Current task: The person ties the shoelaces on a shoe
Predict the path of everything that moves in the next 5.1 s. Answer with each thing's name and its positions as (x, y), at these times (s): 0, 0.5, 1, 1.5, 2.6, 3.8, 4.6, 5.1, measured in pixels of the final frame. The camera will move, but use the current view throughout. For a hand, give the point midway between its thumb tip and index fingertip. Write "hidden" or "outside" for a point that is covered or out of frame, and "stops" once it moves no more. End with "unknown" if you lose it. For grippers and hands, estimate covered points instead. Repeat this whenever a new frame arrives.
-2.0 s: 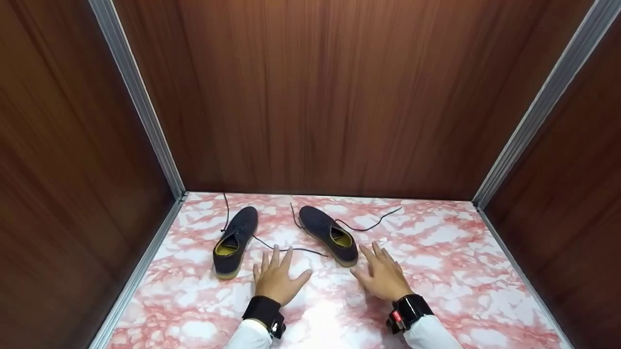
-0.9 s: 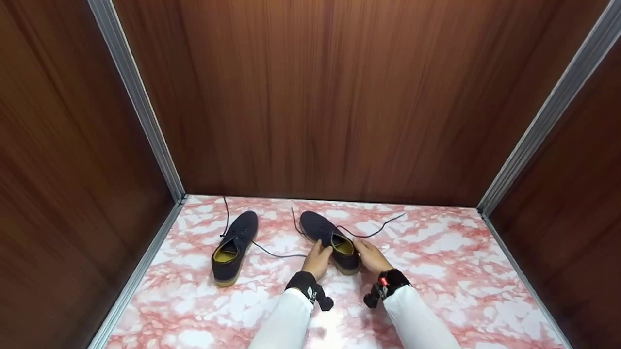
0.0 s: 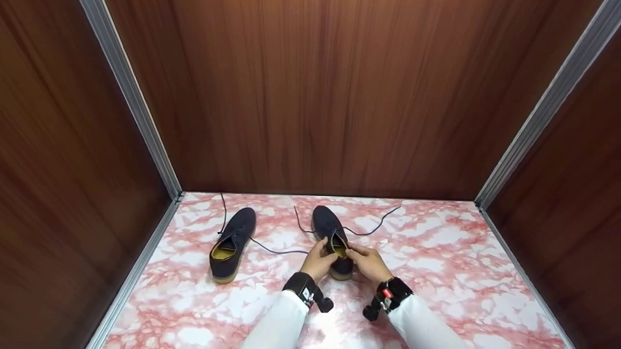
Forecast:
navy lace-up shoe with yellow lining: (332, 239) (336, 255) (337, 270) (337, 281) (334, 281) (335, 278) (338, 279) (331, 270)
left hand: (337, 243) (339, 260) (338, 276) (338, 288) (327, 266) (329, 263) (334, 265) (322, 259)
right hand: (351, 243) (352, 262) (350, 281) (349, 293) (357, 270) (354, 261) (360, 263) (358, 256)

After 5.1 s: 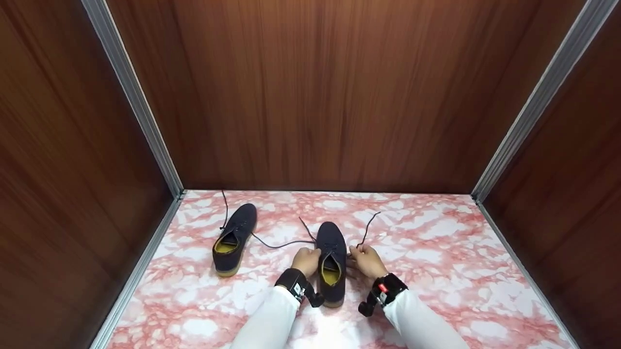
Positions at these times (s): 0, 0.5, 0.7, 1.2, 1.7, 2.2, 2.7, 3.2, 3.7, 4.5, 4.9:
left hand: (322, 251) (323, 255) (323, 258) (321, 255) (322, 248) (321, 237) (324, 231) (322, 224) (339, 219) (333, 238) (337, 239)
right hand: (357, 248) (359, 255) (359, 257) (362, 253) (364, 243) (371, 231) (376, 224) (380, 218) (381, 219) (379, 219) (374, 214)

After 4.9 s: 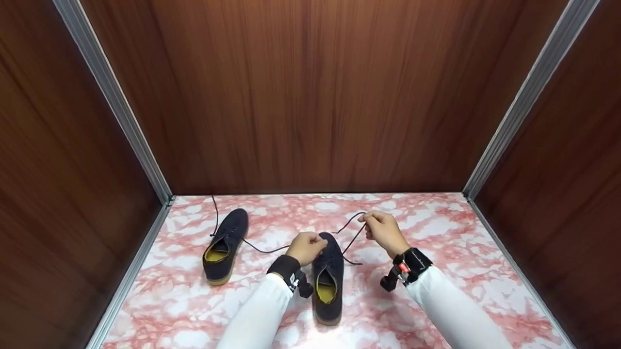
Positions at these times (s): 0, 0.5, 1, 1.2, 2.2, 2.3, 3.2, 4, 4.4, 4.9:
left hand: (329, 243) (338, 244) (348, 248) (345, 249) (334, 240) (334, 238) (335, 243) (327, 246) (324, 248) (324, 251)
right hand: (367, 216) (355, 213) (349, 209) (347, 211) (357, 258) (356, 261) (356, 266) (362, 256) (362, 254) (361, 251)

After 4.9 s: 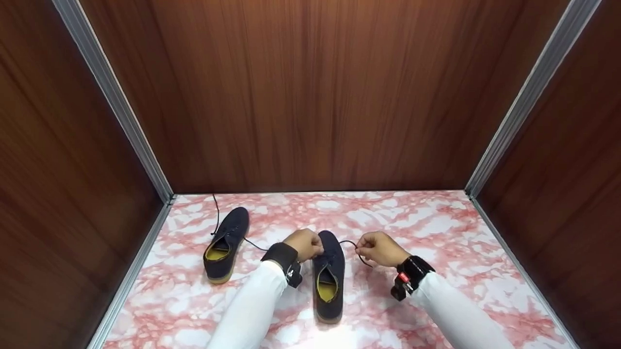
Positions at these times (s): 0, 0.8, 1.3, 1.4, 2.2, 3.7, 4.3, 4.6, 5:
right hand: (361, 249) (343, 233) (336, 249) (335, 253) (349, 255) (341, 255) (346, 241) (353, 226) (350, 219)

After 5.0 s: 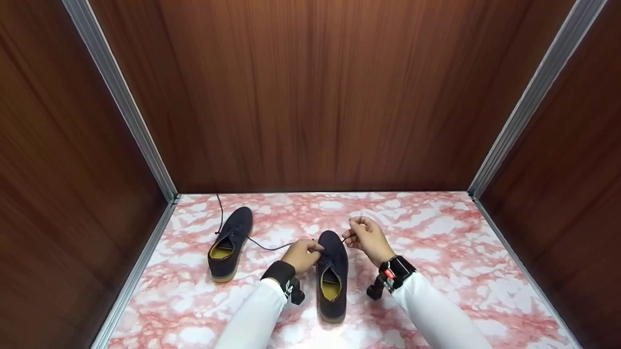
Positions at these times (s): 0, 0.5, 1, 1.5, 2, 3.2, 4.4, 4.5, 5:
left hand: (326, 250) (329, 239) (326, 235) (330, 236) (329, 238) (322, 223) (314, 230) stops
right hand: (353, 219) (351, 226) (359, 222) (353, 227) (360, 223) (365, 223) (370, 228) stops

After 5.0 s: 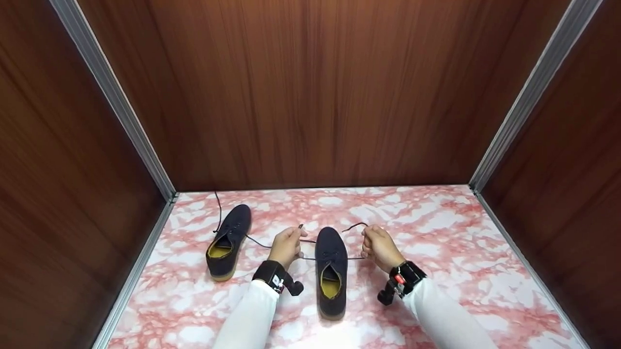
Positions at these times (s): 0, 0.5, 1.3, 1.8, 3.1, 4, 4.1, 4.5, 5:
left hand: (309, 229) (307, 233) (306, 238) (306, 238) (308, 253) (311, 260) stops
right hand: (369, 228) (369, 230) (369, 238) (367, 239) (373, 235) (372, 226) (370, 223) (358, 218) (328, 220)

